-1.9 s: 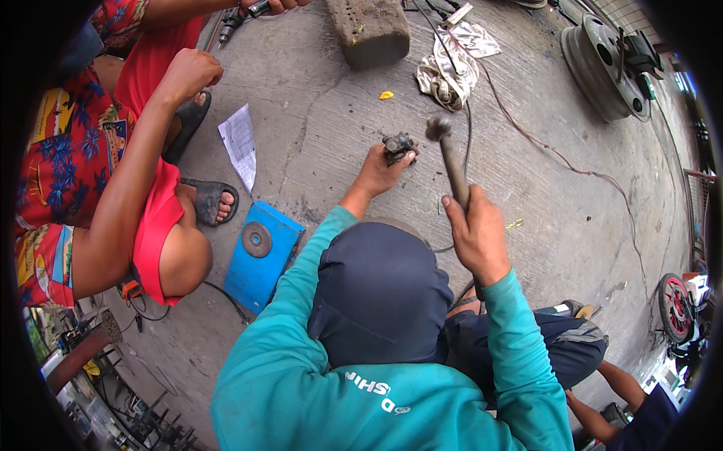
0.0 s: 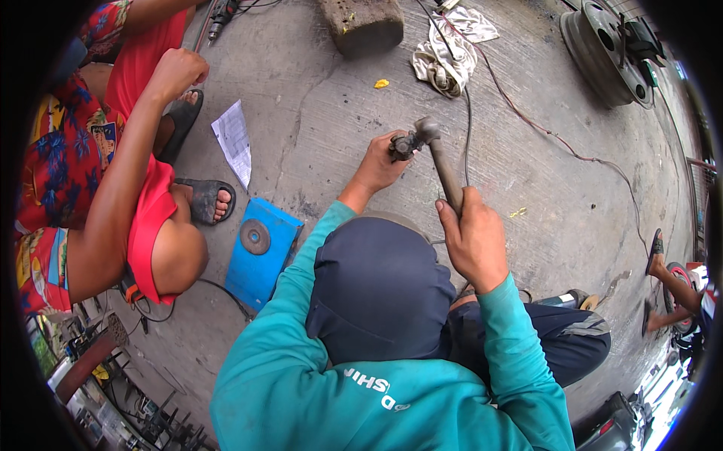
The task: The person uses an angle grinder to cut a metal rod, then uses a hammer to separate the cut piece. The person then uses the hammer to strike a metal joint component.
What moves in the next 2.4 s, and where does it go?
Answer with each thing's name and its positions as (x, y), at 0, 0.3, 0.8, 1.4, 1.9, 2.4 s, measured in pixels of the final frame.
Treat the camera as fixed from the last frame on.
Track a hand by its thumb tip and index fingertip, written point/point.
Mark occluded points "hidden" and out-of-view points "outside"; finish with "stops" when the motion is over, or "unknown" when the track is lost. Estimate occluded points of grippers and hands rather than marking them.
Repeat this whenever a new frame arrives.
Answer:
ball-peen hammer: (443, 169) (475, 155) (479, 162) (489, 158) (496, 158) (494, 164)
right hand: (439, 203)/(458, 206) (458, 189)/(470, 195) (463, 194)/(475, 199) (459, 198)/(468, 198) (464, 194)/(472, 194) (454, 196)/(463, 200)

